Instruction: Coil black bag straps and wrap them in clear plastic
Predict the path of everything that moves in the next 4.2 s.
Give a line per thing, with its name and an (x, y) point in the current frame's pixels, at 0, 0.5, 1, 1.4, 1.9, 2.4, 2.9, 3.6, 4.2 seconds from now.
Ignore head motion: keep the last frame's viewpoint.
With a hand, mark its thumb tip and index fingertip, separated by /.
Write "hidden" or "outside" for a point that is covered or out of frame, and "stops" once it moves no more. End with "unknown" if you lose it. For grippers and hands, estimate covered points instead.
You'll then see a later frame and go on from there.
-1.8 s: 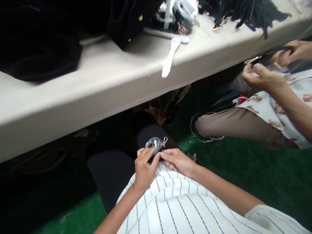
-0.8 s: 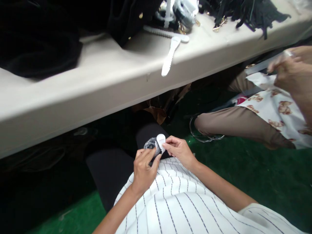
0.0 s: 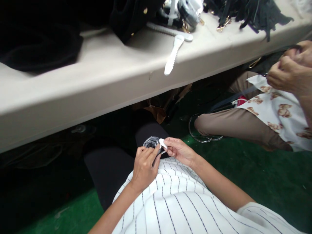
white serrated tie strip: (163, 144) (163, 149) (161, 147) (158, 147) (158, 146) (157, 150) (155, 151) (160, 154) (159, 162)
left hand: (159, 155)/(162, 145) (160, 154)/(163, 149) (160, 151)/(162, 150) (159, 151)/(161, 148) (158, 151)/(160, 152) (157, 148)/(157, 154) (150, 148)/(152, 155) (156, 151)/(157, 158) (152, 154)/(152, 161)
right hand: (164, 141)/(165, 145) (163, 146)/(161, 143) (163, 147)/(159, 142) (161, 149)/(158, 144) (162, 146)/(157, 144) (162, 150)/(158, 151) (163, 154)/(159, 157) (159, 153)/(158, 159) (159, 167)/(163, 174)

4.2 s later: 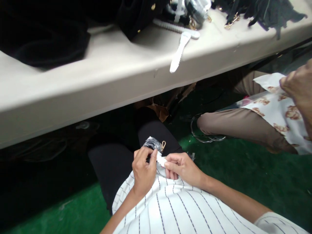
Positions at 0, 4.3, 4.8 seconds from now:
right hand: (162, 164)/(165, 171) outside/(282, 53) (192, 113)/(187, 114)

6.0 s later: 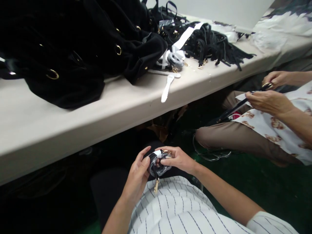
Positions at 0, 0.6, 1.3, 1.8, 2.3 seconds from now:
coiled black strap in clear plastic: (159, 164) (157, 161) (154, 157) (156, 160) (158, 160)
left hand: (150, 156)/(150, 146) (153, 158)/(150, 149) (152, 154)/(148, 149) (155, 162)/(154, 154) (157, 162)/(154, 155)
right hand: (162, 163)/(156, 151) (165, 156)/(155, 150) (157, 169)/(158, 157) (160, 167)/(158, 166) (161, 163)/(157, 162)

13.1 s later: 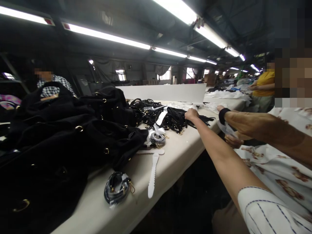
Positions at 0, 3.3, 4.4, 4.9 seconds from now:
black strap with gold clasps: (188, 120) outside outside outside
right hand: (183, 110)/(184, 112) (188, 214)/(185, 216) outside outside

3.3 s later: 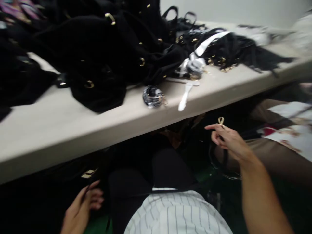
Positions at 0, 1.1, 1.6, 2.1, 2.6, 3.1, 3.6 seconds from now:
black strap with gold clasps: (163, 192) (159, 163) (160, 154) (166, 155) (161, 160) (169, 187) (166, 195)
right hand: (213, 127)/(205, 130) (169, 155)/(170, 159) (182, 144)/(186, 146) (187, 142)/(189, 145) (176, 157)/(175, 159) (165, 178)/(163, 177) (165, 166)/(164, 170)

